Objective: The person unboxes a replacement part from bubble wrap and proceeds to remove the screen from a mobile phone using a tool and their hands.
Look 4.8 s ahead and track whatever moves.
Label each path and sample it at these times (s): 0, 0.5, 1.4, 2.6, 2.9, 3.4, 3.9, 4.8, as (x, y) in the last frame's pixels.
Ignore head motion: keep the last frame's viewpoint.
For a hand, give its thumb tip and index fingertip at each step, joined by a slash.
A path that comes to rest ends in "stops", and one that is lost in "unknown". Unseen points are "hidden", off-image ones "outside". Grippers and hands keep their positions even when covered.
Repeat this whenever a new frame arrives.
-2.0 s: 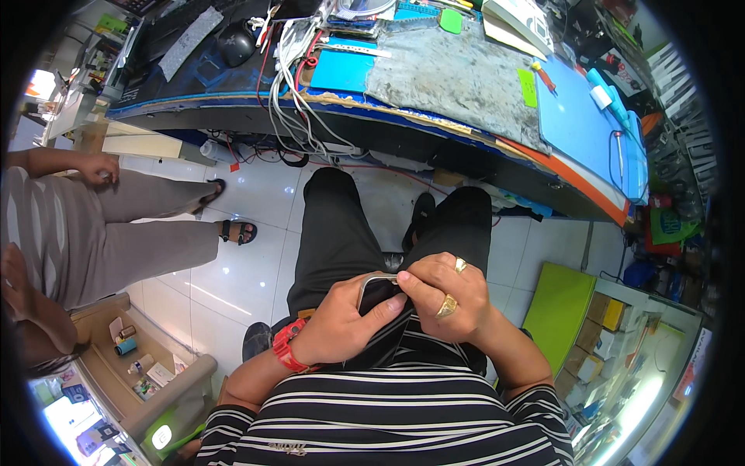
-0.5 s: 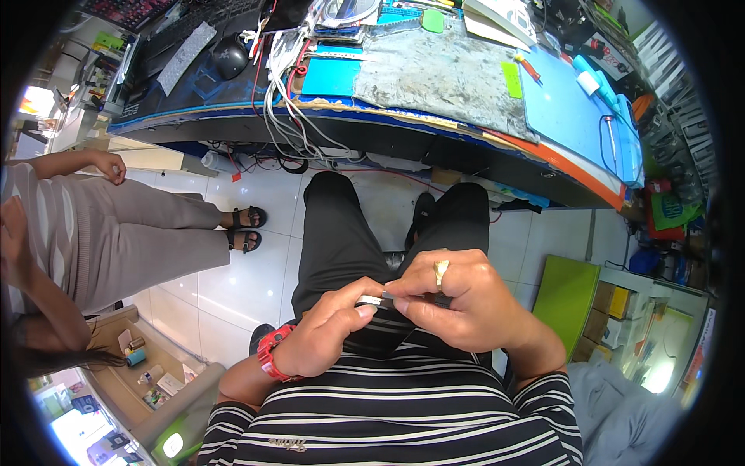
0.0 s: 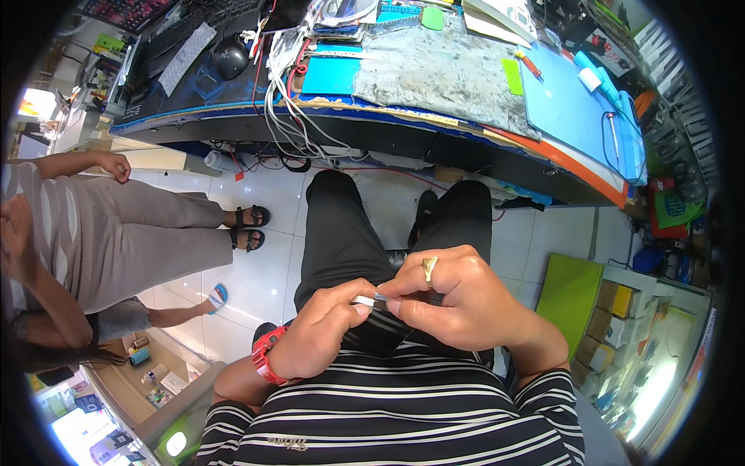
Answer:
silver-edged smartphone: (375, 319) (373, 325) (383, 298) (382, 299) (386, 312) (382, 320) (378, 323) (377, 331)
small thin metal pry blade: (381, 299) (379, 305) (398, 276) (397, 281) (398, 289) (393, 303) (384, 310) (383, 318)
left hand: (361, 307)/(384, 308) (358, 312)/(385, 304) (392, 293)/(394, 279) (394, 299)/(396, 286) (390, 308)/(397, 295) (371, 311)/(391, 300) (367, 313)/(381, 309) (362, 326)/(383, 314)
right hand: (398, 305)/(385, 296) (399, 311)/(381, 302) (415, 286)/(403, 273) (419, 298)/(408, 277) (423, 301)/(405, 284) (414, 312)/(395, 294) (403, 318)/(382, 299) (400, 325)/(384, 308)

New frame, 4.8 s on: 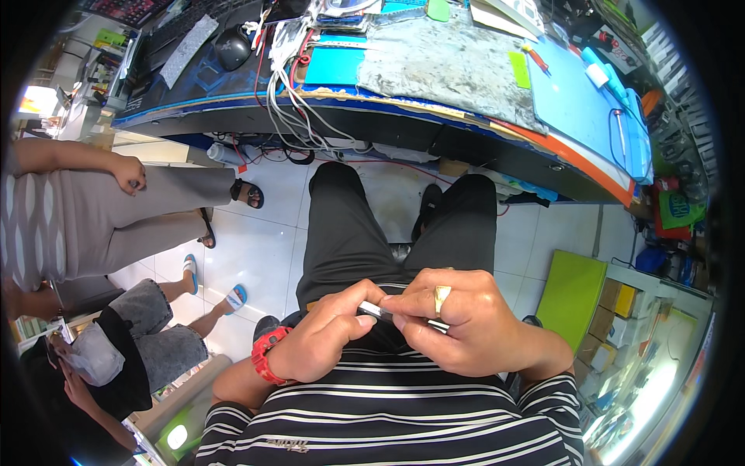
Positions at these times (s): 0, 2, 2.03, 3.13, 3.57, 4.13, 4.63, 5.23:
silver-edged smartphone: (380, 326) (369, 319) (369, 319) (338, 254) (341, 255) (340, 254) (334, 256) (323, 258)
small thin metal pry blade: (385, 313) (562, 87) stops
left hand: (364, 321)/(385, 309) (336, 300)/(363, 292) (336, 301)/(363, 293) (325, 259)/(328, 245) (329, 262)/(333, 248) (330, 257)/(332, 248) (332, 253)/(326, 249) (311, 257)/(309, 253)
right hand: (402, 321)/(386, 303) (564, 97)/(565, 93) (569, 95)/(571, 91) (338, 257)/(345, 231) (339, 256)/(348, 231) (355, 243)/(345, 233) (353, 242)/(333, 237) (346, 246)/(329, 244)

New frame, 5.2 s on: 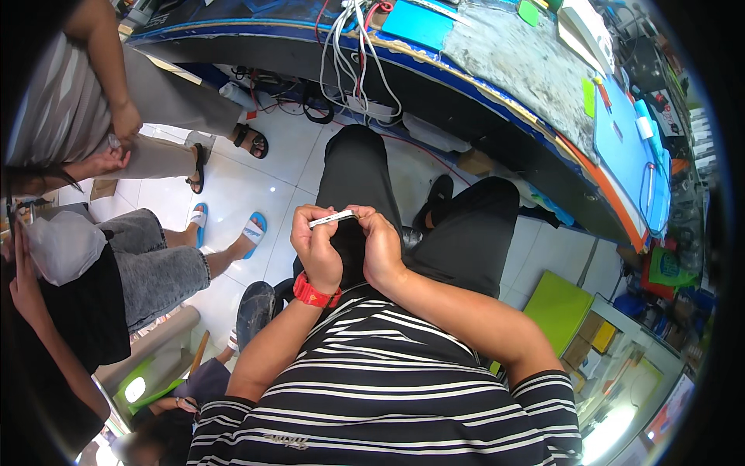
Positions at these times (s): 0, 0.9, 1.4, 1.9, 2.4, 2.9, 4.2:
silver-edged smartphone: (339, 227) (330, 226) (342, 230) (350, 231) (379, 213) (418, 264) (421, 282)
left hand: (327, 223)/(327, 218) (313, 222)/(313, 218) (337, 224)/(332, 221) (350, 232)/(342, 224) (380, 227)/(384, 187) (397, 293)/(417, 240) (409, 324)/(418, 247)
right hand: (365, 219)/(347, 213) (358, 222)/(343, 213) (363, 228)/(350, 211) (361, 222)/(350, 212) (398, 197)/(383, 194) (428, 262)/(410, 242) (448, 265)/(429, 245)

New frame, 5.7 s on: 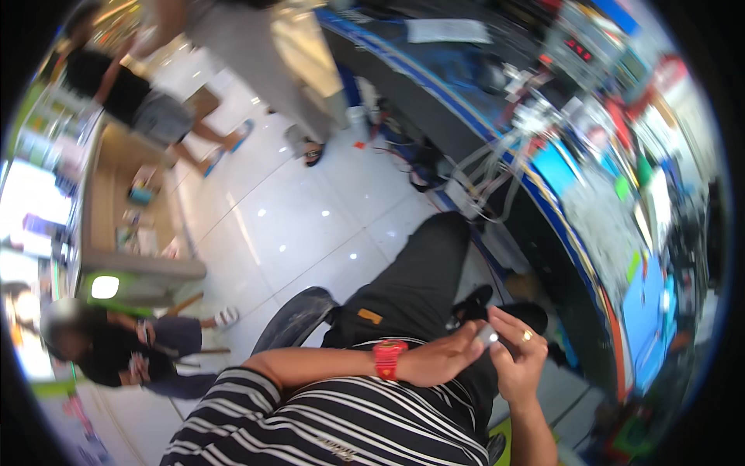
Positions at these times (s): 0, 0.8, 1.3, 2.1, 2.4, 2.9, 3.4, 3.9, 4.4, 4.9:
silver-edged smartphone: (484, 338) (484, 338) (460, 368) (459, 367) (461, 369) (463, 366) (467, 369) (467, 375) (466, 374) (458, 374)
left hand: (480, 344)/(483, 328) (487, 339)/(492, 328) (478, 352)/(487, 312) (478, 355)/(487, 324) (477, 357)/(485, 323) (464, 362)/(478, 327) (475, 359)/(490, 335) (485, 343)/(486, 340) (493, 337)/(484, 337) (487, 330)/(478, 332)
right hand: (493, 348)/(493, 320) (465, 365)/(489, 312) (462, 376)/(484, 324) (449, 390)/(495, 325) (466, 376)/(492, 328) (472, 370)/(492, 332) (480, 361)/(497, 338) (494, 353)/(499, 346) (495, 347)/(501, 339) (469, 369)/(493, 338)

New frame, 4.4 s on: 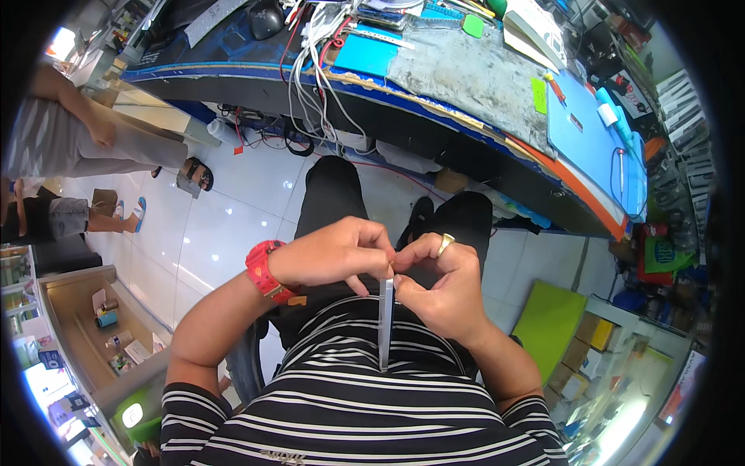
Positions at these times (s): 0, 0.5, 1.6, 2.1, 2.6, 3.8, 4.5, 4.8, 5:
silver-edged smartphone: (385, 319) (381, 321) (379, 322) (378, 327) (376, 330) (372, 321) (346, 243) (337, 244) (340, 246)
left hand: (391, 265)/(392, 267) (385, 261)/(386, 264) (384, 260)/(377, 268) (384, 270)/(373, 273) (381, 271)/(372, 276) (362, 267)/(405, 262) (336, 221)/(344, 182) (331, 227)/(326, 186) (335, 231)/(327, 189)
right hand: (397, 276)/(400, 264) (391, 310)/(391, 268) (388, 318)/(384, 265) (384, 358)/(393, 264) (381, 361)/(393, 263) (392, 322)/(373, 278) (377, 300)/(376, 284) (379, 295)/(374, 283) (382, 297)/(376, 284)

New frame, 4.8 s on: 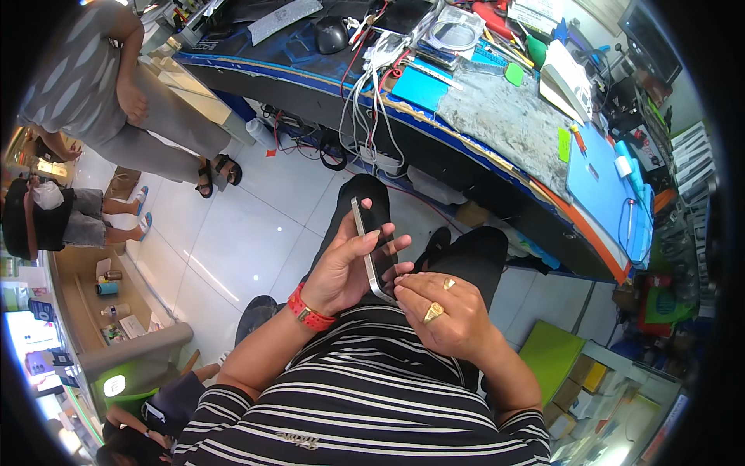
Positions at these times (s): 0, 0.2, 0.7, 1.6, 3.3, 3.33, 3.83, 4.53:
silver-edged smartphone: (376, 252) (378, 254) (373, 244) (371, 248) (388, 290) (389, 293) (386, 312) (354, 322)
left hand: (372, 235)/(370, 200) (376, 240)/(371, 202) (371, 235)/(357, 201) (366, 243)/(360, 200) (385, 326)/(399, 228) (385, 329)/(399, 231) (344, 342)/(366, 259) (256, 319)/(305, 270)
right hand: (406, 302)/(405, 289) (408, 304)/(406, 291) (415, 289)/(416, 275) (419, 288)/(418, 278) (396, 296)/(397, 225) (395, 299)/(393, 227) (405, 293)/(393, 248) (214, 325)/(225, 286)

